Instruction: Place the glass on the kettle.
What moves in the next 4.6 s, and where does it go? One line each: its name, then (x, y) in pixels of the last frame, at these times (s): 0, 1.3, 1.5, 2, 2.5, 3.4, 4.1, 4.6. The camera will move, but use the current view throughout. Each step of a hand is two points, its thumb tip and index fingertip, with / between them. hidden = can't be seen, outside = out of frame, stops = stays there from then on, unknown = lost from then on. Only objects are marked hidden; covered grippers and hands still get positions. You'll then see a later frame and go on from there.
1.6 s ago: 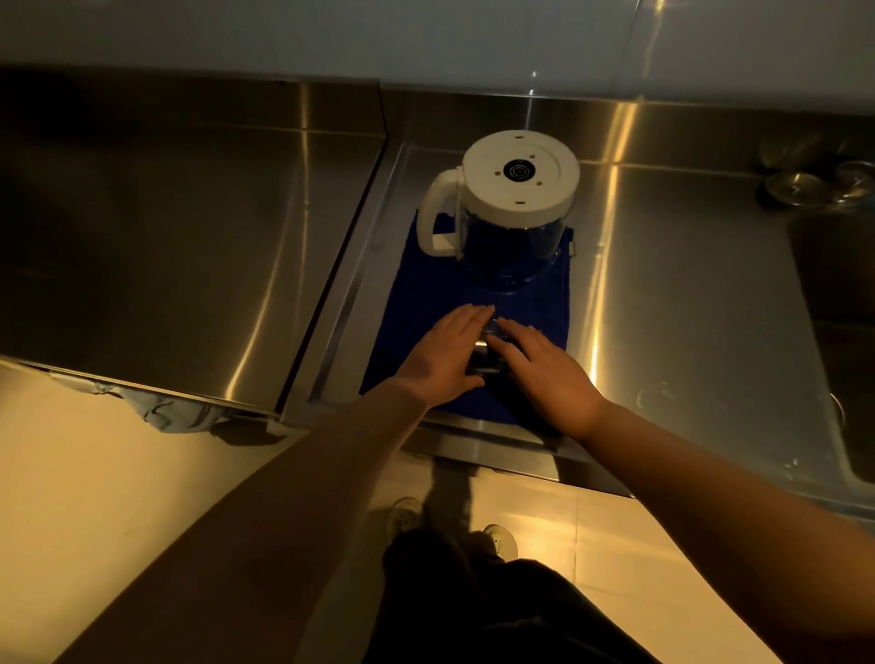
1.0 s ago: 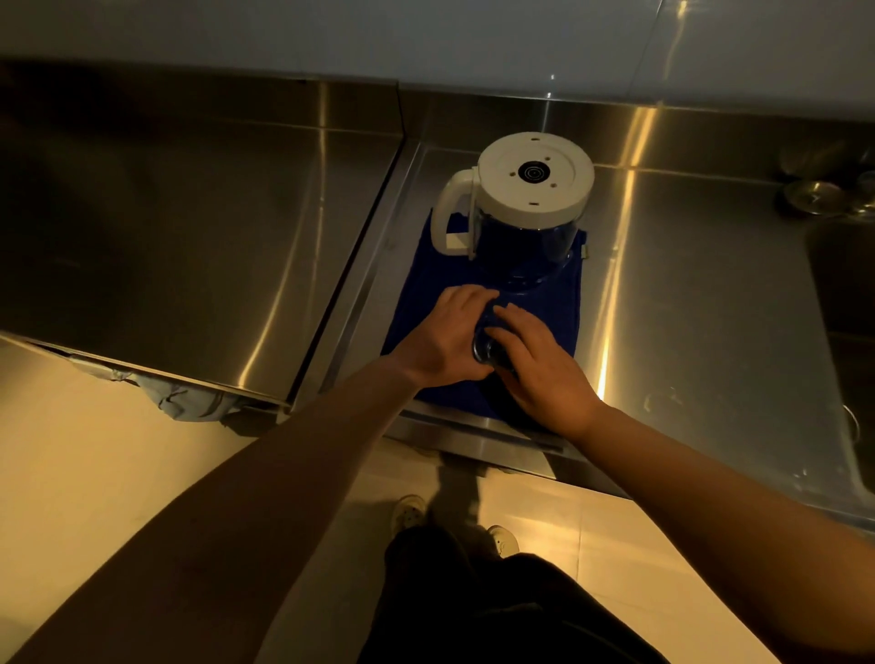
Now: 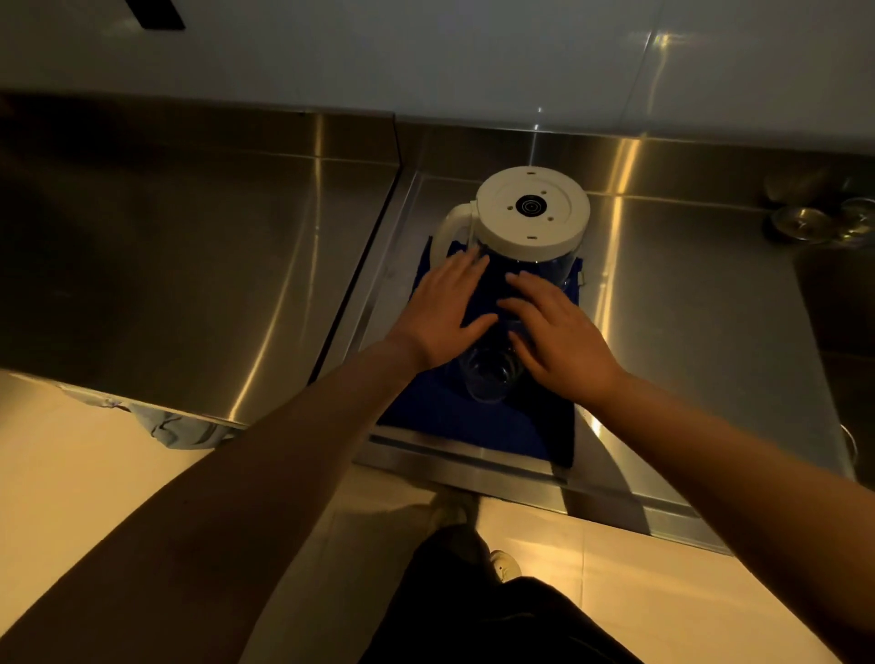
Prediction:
glass kettle with cream handle and base: (526, 242) (520, 227) (518, 216) (515, 212) (511, 214) (514, 250) (499, 247) (489, 217)
left hand: (494, 310)/(482, 248) (469, 242)/(476, 204) (488, 209)/(487, 173) (494, 185)/(507, 148) (479, 196)/(480, 167) (509, 206)/(530, 166) (492, 202)/(492, 180) (504, 193)/(515, 155)
right hand: (510, 335)/(505, 301) (514, 265)/(495, 212) (519, 246)/(514, 192) (514, 222)/(515, 164) (511, 218)/(499, 165) (546, 245)/(552, 187) (518, 235)/(505, 178) (517, 214)/(516, 171)

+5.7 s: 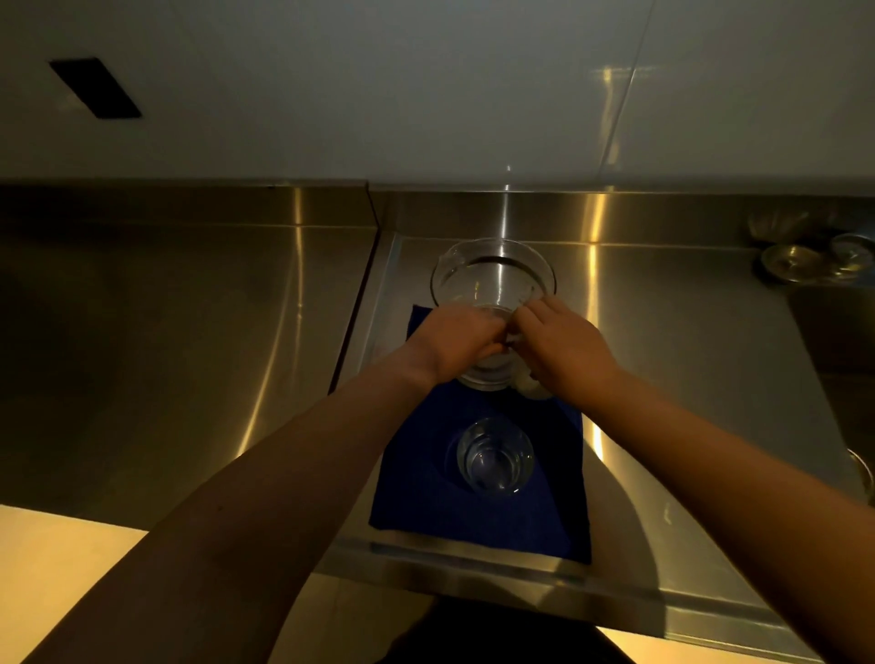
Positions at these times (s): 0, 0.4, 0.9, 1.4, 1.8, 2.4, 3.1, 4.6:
glass kettle with cream handle and base: (494, 309) (494, 311) (487, 311) (487, 309) (398, 312) (152, 378) outside outside
clear drinking glass: (495, 457) (495, 457) (501, 463) (494, 466) (374, 446) (78, 495) outside outside
left hand: (507, 339)/(507, 331) (504, 354)/(509, 318) (530, 471)/(526, 417) (519, 487)/(515, 412) (399, 469)/(385, 399) (89, 518)/(69, 449) outside outside
right hand: (524, 353)/(523, 331) (520, 356)/(513, 333) (520, 360)/(517, 343) (497, 347)/(495, 344) (394, 364)/(391, 359) (82, 427)/(85, 427) outside outside

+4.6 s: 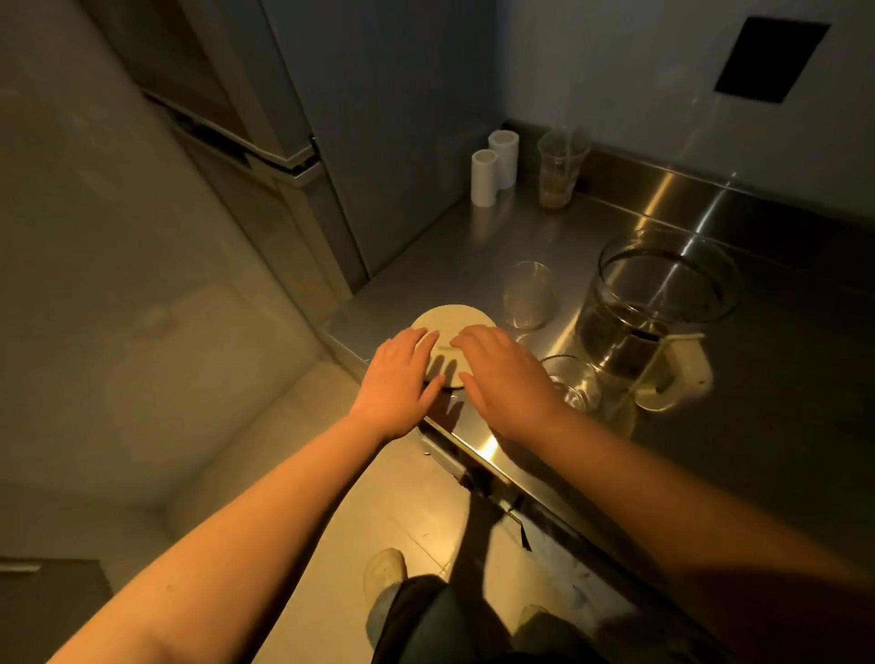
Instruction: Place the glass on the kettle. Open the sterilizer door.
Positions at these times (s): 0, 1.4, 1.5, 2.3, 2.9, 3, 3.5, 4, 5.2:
steel-framed glass sterilizer door: (273, 240) (273, 240) (273, 240) (255, 241) (205, 264) (191, 270) (147, 292) (123, 333) (121, 289)
left hand: (446, 372)/(435, 331) (246, 239)/(265, 220) (216, 208)/(230, 182) (202, 168)/(211, 134) (153, 211)/(151, 165) (139, 218)/(140, 174) (93, 215)/(118, 189) (89, 248)/(121, 220) (240, 227)/(277, 224)
right hand: (458, 368)/(450, 335) (265, 258)/(275, 241) (230, 232)/(241, 207) (217, 182)/(225, 142) (183, 207)/(188, 183) (168, 208)/(180, 192) (135, 200)/(163, 189) (114, 229)/(143, 204) (198, 220)/(227, 197)

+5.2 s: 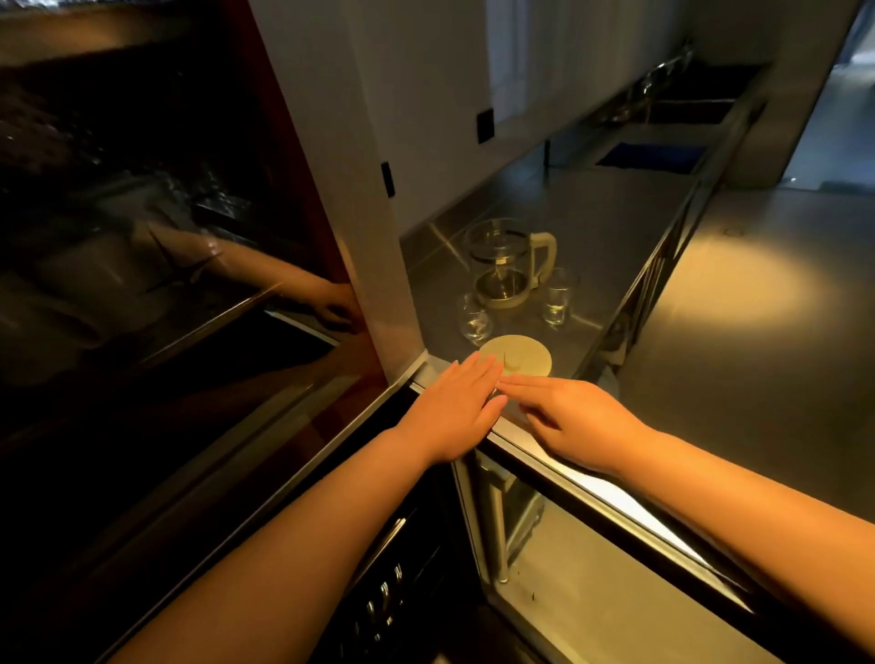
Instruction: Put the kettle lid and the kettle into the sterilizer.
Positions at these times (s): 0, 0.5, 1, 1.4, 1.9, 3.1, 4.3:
glass kettle with cream handle and base: (500, 264) (500, 264) (500, 264) (500, 264) (499, 263) (517, 209) (501, 310)
round cream kettle lid: (515, 359) (515, 359) (514, 360) (513, 373) (513, 371) (503, 336) (420, 507)
left hand: (504, 391)/(503, 356) (530, 343)/(531, 315) (527, 342)/(527, 327) (518, 358)/(517, 346) (524, 377)/(516, 361) (510, 343)/(511, 304) (425, 544)/(440, 455)
right hand: (516, 408)/(484, 383) (537, 335)/(514, 311) (534, 284)/(524, 266) (515, 267)/(507, 242) (512, 260)/(505, 250) (531, 208)/(527, 204) (547, 336)/(537, 317)

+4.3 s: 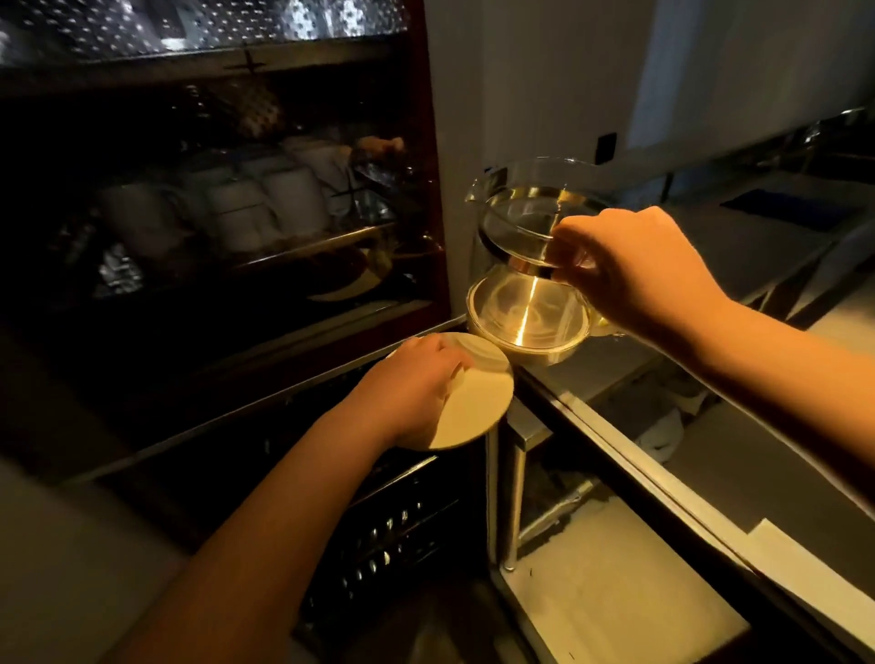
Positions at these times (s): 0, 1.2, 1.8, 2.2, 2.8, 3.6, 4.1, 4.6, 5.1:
glass kettle with cream handle and base: (539, 263) (393, 430) (385, 430) (388, 416) (392, 441) (384, 461) (396, 462) (398, 462) (390, 459)
round cream kettle lid: (448, 390) (289, 514) (293, 499) (293, 482) (300, 511) (288, 517) (308, 511) (307, 502) (302, 485)
left hand: (444, 400)/(471, 350) (296, 516)/(313, 464) (297, 493)/(311, 454) (297, 477)/(313, 442) (305, 504)/(318, 468) (290, 531)/(305, 491) (312, 518)/(323, 484) (308, 512)/(320, 477) (303, 487)/(313, 460)
right hand: (549, 264)/(548, 253) (399, 462)/(384, 452) (405, 471)/(386, 457) (409, 456)/(384, 434) (415, 485)/(395, 472) (400, 517)/(377, 497) (416, 507)/(394, 493) (415, 510)/(393, 490) (404, 500)/(383, 483)

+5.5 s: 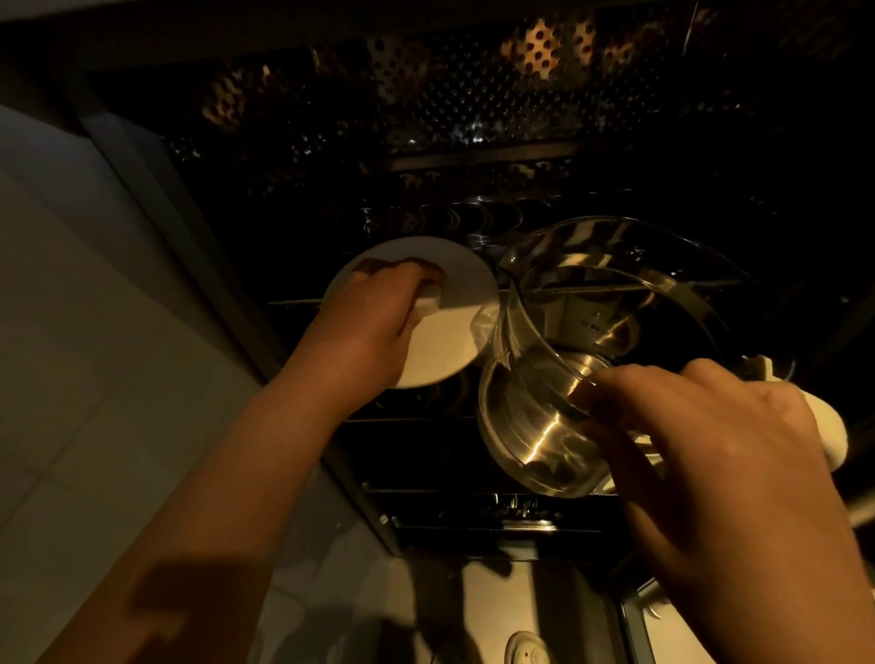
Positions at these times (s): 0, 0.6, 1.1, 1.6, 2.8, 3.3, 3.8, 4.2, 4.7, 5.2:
glass kettle with cream handle and base: (595, 356) (582, 355) (590, 355) (587, 359) (583, 367) (573, 371) (581, 382) (574, 419) (540, 429) (533, 472)
round cream kettle lid: (412, 311) (420, 293) (418, 289) (413, 278) (423, 259) (424, 252) stops
left hand: (418, 302)/(436, 264) (438, 269)/(435, 243) (471, 334)/(440, 278) (453, 311)/(455, 287) (436, 356)/(442, 302) (436, 349)/(439, 304) (478, 374)/(506, 281) (564, 450)/(523, 418) (578, 427)/(501, 406) (521, 408)/(461, 411)
right hand: (604, 475)/(573, 405) (601, 476)/(564, 393) (603, 476)/(568, 393) (594, 484)/(562, 398) (600, 481)/(566, 411) (589, 496)/(554, 409) (584, 478)/(558, 426) (558, 530)/(546, 490) (548, 465)/(531, 414) (595, 478)/(614, 421)

